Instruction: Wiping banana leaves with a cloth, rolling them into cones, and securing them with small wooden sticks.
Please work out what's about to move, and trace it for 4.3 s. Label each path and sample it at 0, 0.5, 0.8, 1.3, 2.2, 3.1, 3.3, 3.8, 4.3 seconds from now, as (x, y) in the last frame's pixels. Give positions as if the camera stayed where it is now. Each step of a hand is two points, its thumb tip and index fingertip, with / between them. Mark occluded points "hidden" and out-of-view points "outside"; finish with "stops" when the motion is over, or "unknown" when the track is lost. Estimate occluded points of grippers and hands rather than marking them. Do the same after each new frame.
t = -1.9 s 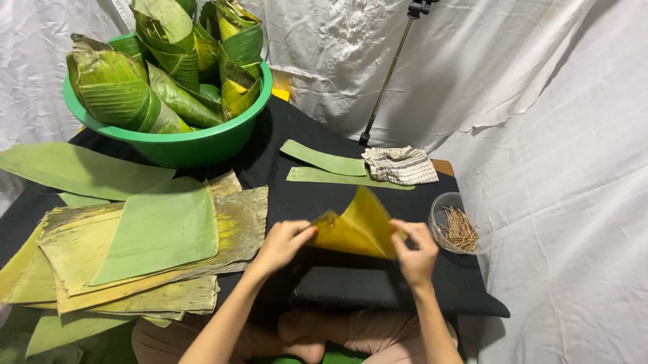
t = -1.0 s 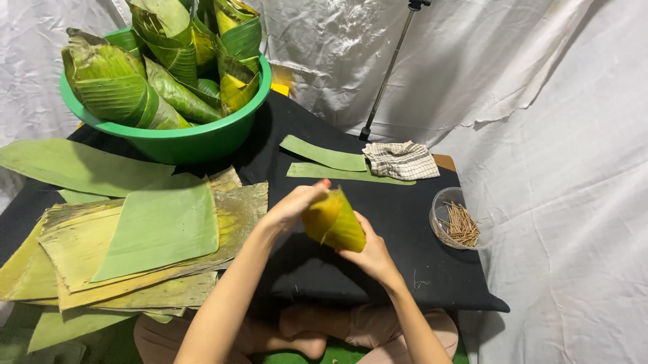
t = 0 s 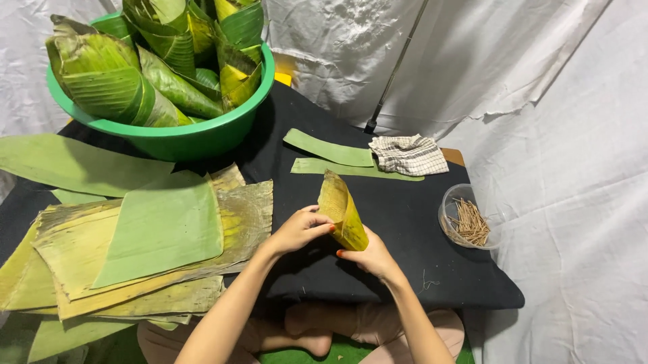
yellow-green banana leaf: (342, 213) (343, 215) (342, 215) (335, 216) (368, 209) (439, 229) (439, 229) (437, 229) (421, 224)
small wooden stick: hidden hidden hidden hidden hidden hidden hidden (506, 225) (460, 236)
left hand: (328, 226)/(333, 231) (325, 223)/(330, 223) (328, 227)/(331, 226) (330, 217)/(329, 230) (356, 216)/(359, 209) (428, 228)/(430, 225) (427, 227)/(429, 225) (425, 228)/(428, 224) (409, 224)/(411, 219)
right hand: (338, 255)/(345, 233) (342, 250)/(351, 239) (340, 250)/(348, 228) (347, 242)/(354, 224) (404, 241)/(402, 230) (507, 237)/(505, 233) (486, 236)/(491, 236) (512, 232)/(504, 226) (472, 237)/(474, 237)

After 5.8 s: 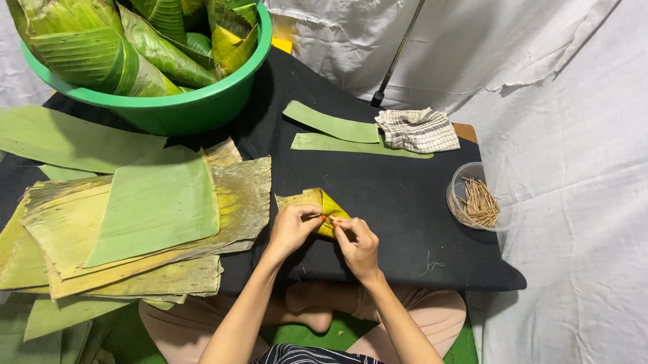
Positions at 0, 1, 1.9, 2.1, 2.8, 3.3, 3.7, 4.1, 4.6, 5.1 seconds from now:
yellow-green banana leaf: (322, 210) (333, 223) (333, 226) (333, 226) (330, 215) (329, 217) (330, 217) (340, 217) (340, 196) (341, 175)
small wooden stick: (332, 218) (334, 217) (333, 218) (333, 217) (335, 216) (332, 215) (335, 213) (336, 202) (337, 190) (339, 177)
left hand: (321, 222)/(325, 215) (323, 226)/(328, 214) (324, 225)/(329, 214) (321, 224)/(327, 213) (325, 220)/(322, 219) (327, 222)/(325, 218) (326, 233)/(326, 212) (332, 214)/(335, 203) (336, 200)/(338, 183) (307, 169)/(296, 145)
right hand: (335, 225)/(336, 224) (344, 208)/(342, 206) (344, 207)/(344, 206) (339, 210)/(340, 207) (342, 212)/(342, 209) (336, 217)/(337, 213) (341, 209)/(341, 209) (337, 234)/(342, 197) (341, 223)/(346, 187) (370, 195)/(369, 178)

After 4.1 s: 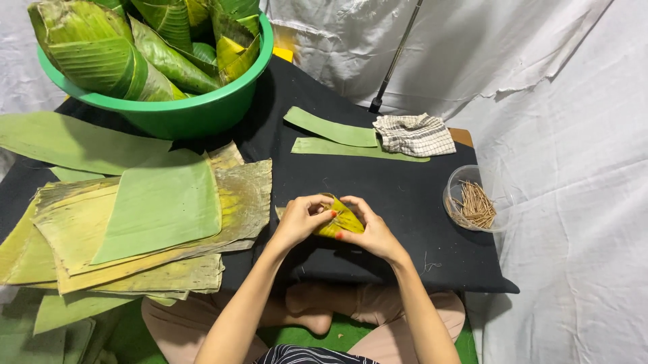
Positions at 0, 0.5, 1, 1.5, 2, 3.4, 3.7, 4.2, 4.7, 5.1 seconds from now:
yellow-green banana leaf: (339, 219) (339, 199) (340, 179) (347, 177) (349, 178) (341, 181) (340, 178) (344, 177) (339, 174) (338, 179)
small wooden stick: (335, 205) (336, 193) (338, 181) (349, 167) hidden hidden (338, 186) (349, 163) hidden hidden
left hand: (331, 217)/(334, 206) (335, 203)/(336, 186) (307, 173)/(296, 150) (304, 183)/(314, 174) (324, 195)/(324, 181) (316, 176)/(312, 169) (314, 171)/(310, 154) (328, 201)/(326, 155) (318, 180)/(317, 175) (316, 171)/(308, 156)
right hand: (335, 236)/(340, 200) (339, 226)/(345, 190) (368, 198)/(367, 182) (389, 190)/(389, 180) (397, 182)/(394, 188) (381, 194)/(377, 187) (378, 195)/(374, 196) (384, 187)/(378, 199) (378, 193)/(374, 189) (378, 192)/(373, 194)

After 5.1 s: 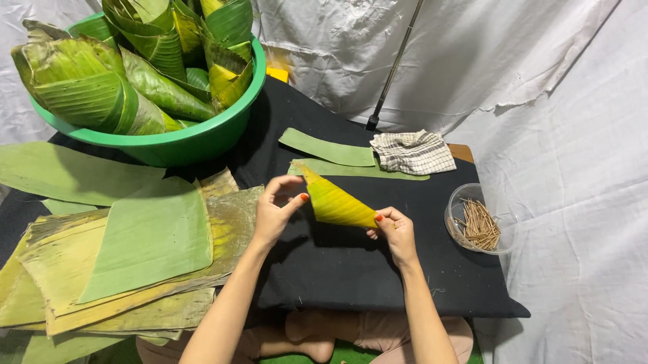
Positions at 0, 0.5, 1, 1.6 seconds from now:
yellow-green banana leaf: (335, 201) (330, 216) (336, 195) (341, 211)
left hand: (311, 196)/(302, 181) (309, 203)/(310, 186) (312, 205)/(310, 182) (322, 215)/(323, 186)
right hand: (376, 214)/(372, 215) (367, 222)/(365, 213) (352, 231)/(350, 212) (350, 228)/(342, 223)

